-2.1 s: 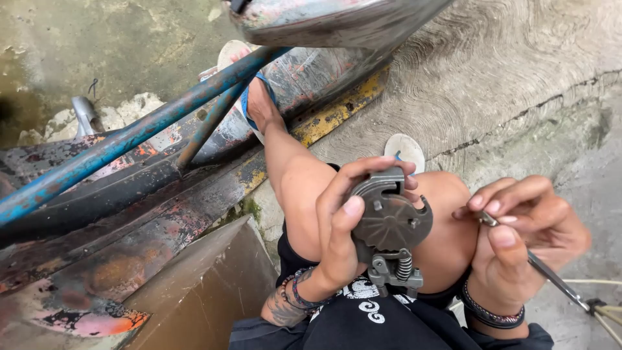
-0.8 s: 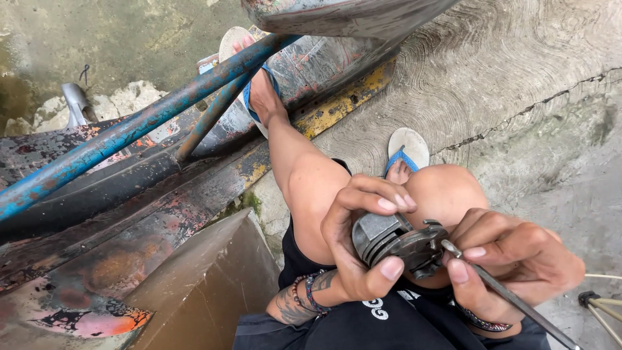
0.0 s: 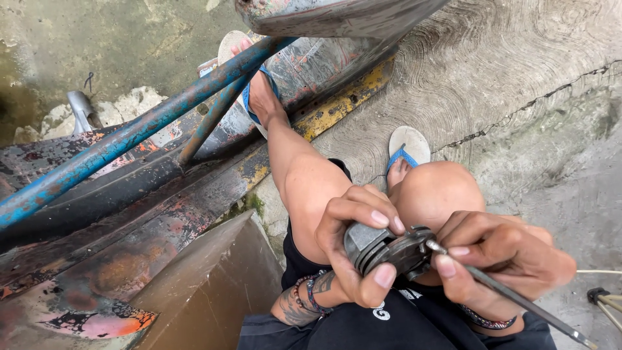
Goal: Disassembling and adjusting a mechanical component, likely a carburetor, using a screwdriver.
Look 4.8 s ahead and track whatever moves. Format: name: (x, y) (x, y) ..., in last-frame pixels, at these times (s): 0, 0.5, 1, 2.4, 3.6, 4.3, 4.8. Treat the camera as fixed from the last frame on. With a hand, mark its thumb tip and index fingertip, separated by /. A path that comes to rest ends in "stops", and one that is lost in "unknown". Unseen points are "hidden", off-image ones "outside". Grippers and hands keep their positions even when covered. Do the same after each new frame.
grey metal mechanism with disc and spring: (397, 253) (394, 246) (402, 247) (415, 245) (392, 236) (394, 241) (394, 243)
thin metal screwdriver: (511, 295) (519, 289) (515, 296) (525, 304) (503, 298) (486, 296) (486, 296)
left hand: (389, 266)/(378, 219) (379, 246)/(384, 198) (398, 251)/(406, 205) (419, 249)/(427, 207) (356, 231)/(368, 194) (371, 246)/(372, 211) (372, 253)/(372, 218)
right hand: (442, 256)/(474, 273) (456, 255)/(481, 246) (441, 275)/(467, 271) (448, 276)/(488, 284) (444, 264)/(469, 256) (424, 263)/(453, 269) (422, 265)/(454, 272)

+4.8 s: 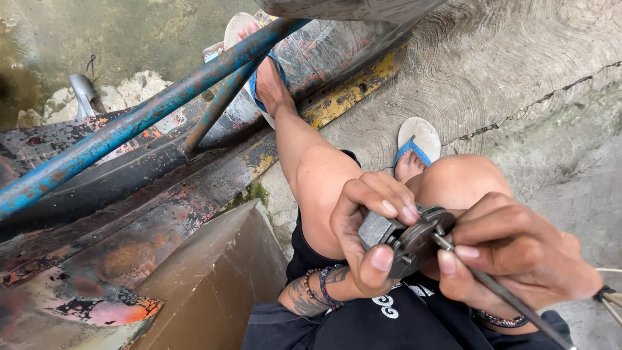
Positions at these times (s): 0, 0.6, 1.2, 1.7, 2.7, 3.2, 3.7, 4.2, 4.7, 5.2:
grey metal mechanism with disc and spring: (412, 237) (414, 238) (418, 232) (417, 230) (414, 251) (412, 254) (411, 257) (413, 255) (421, 252) (415, 238)
thin metal screwdriver: (504, 294) (504, 298) (548, 291) (539, 305) (526, 299) (511, 300) (508, 302) (507, 295) (553, 284) (547, 297)
left hand: (389, 246)/(389, 211) (385, 241)/(392, 208) (377, 225)/(391, 197) (376, 240)/(382, 203) (407, 275)/(421, 227) (404, 273)/(418, 237) (403, 276)/(414, 240) (403, 278)/(415, 239) (398, 278)/(411, 241) (378, 262)/(383, 212)
right hand: (437, 260)/(471, 268) (436, 267)/(471, 276) (500, 260)/(529, 259) (472, 274)/(509, 264) (453, 274)/(493, 287) (447, 279)/(486, 286) (443, 285)/(472, 287) (451, 272)/(498, 286) (505, 257)/(536, 256) (508, 263)/(548, 245)

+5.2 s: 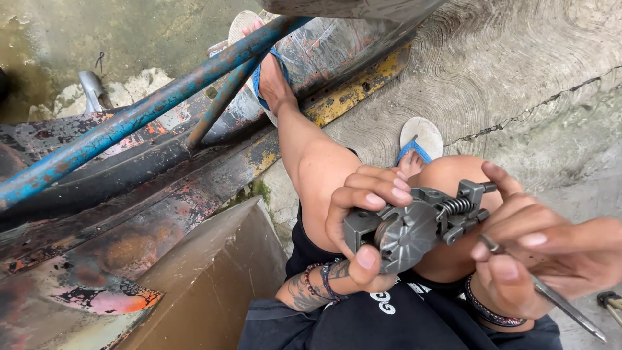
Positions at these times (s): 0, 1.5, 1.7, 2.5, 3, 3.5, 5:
grey metal mechanism with disc and spring: (411, 227) (415, 205) (413, 207) (410, 207) (411, 212) (411, 214) (410, 219)
thin metal screwdriver: (542, 288) (520, 280) (513, 283) (496, 291) (489, 298) (480, 297) (506, 292)
left hand: (375, 251)/(381, 202) (398, 207)/(419, 171) (388, 208)/(415, 177) (378, 211)/(413, 183) (374, 213)/(409, 197) (374, 210)/(406, 201) (374, 213)/(398, 205)
right hand: (505, 255)/(544, 236) (451, 259)/(480, 260) (441, 263)/(473, 264) (426, 259)/(464, 273) (415, 283)/(444, 282) (422, 269)/(448, 279) (440, 260)/(472, 268)

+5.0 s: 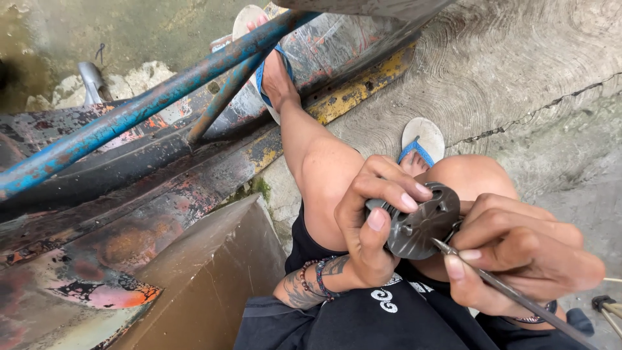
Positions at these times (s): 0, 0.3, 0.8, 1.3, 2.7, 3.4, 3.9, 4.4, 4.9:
grey metal mechanism with disc and spring: (419, 220) (418, 220) (421, 219) (421, 219) (427, 224) (432, 223) stops
thin metal screwdriver: (514, 295) (519, 293) (521, 292) (517, 296) (533, 290) (533, 288) (531, 283) (531, 293) (531, 295)
left hand: (382, 213)/(407, 205) (381, 209)/(408, 204) (381, 207)/(410, 203) (377, 203)/(409, 201) (422, 224)/(430, 203) (426, 204)/(435, 192) (421, 208)/(431, 193) stops
right hand: (447, 262)/(480, 270) (445, 256)/(482, 266) (440, 252)/(477, 264) (437, 267)/(468, 271) (450, 266)/(482, 267) (450, 261)/(496, 270) (449, 259)/(492, 266) (450, 266)/(481, 275) (451, 273)/(482, 279)

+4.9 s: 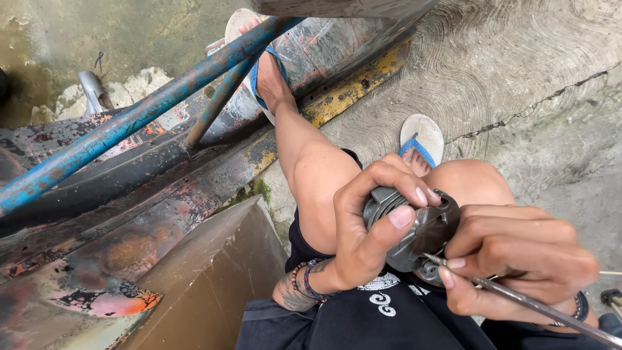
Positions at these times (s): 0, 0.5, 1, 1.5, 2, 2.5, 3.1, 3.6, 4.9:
thin metal screwdriver: (521, 299) (523, 299) (523, 300) (523, 302) (520, 302) (531, 285) (526, 294) (562, 266) (534, 298)
left hand: (405, 215)/(418, 201) (403, 204)/(417, 193) (401, 205)/(415, 195) (400, 206)/(414, 194) (399, 208)/(414, 197) (403, 212)/(414, 200) (407, 207)/(420, 194) (383, 201)/(397, 188) (434, 212)/(462, 189)
right hand: (441, 277)/(472, 282) (440, 272)/(471, 279) (436, 272)/(473, 281) (435, 273)/(467, 281) (433, 274)/(467, 281) (452, 264)/(487, 271) (447, 266)/(487, 277) (508, 244)/(538, 240) (471, 265)/(494, 269)

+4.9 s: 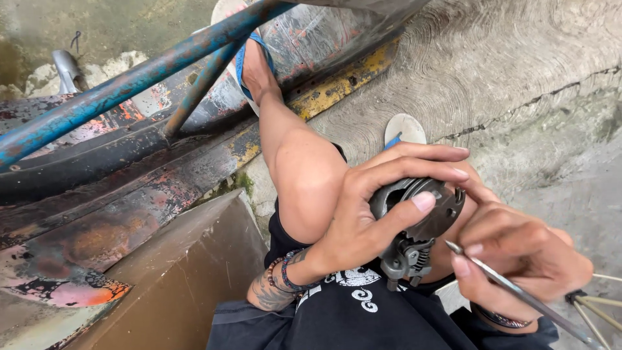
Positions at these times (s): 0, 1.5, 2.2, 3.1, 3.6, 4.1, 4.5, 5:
thin metal screwdriver: (521, 294) (512, 291) (509, 289) (520, 285) (520, 286) (543, 284) (547, 285) (503, 295)
left hand: (427, 204)/(456, 181) (432, 212)/(456, 198) (427, 214)/(452, 198) (431, 215)/(455, 198) (430, 210)/(455, 200) (406, 202)/(426, 197) (413, 209)/(429, 206) (424, 205)/(441, 197)
right hand: (460, 260)/(483, 264) (440, 267)/(483, 276) (440, 265)/(476, 275) (447, 261)/(482, 263) (453, 268)/(477, 268) (507, 265)/(534, 258) (510, 264)/(537, 257) (440, 272)/(479, 282)

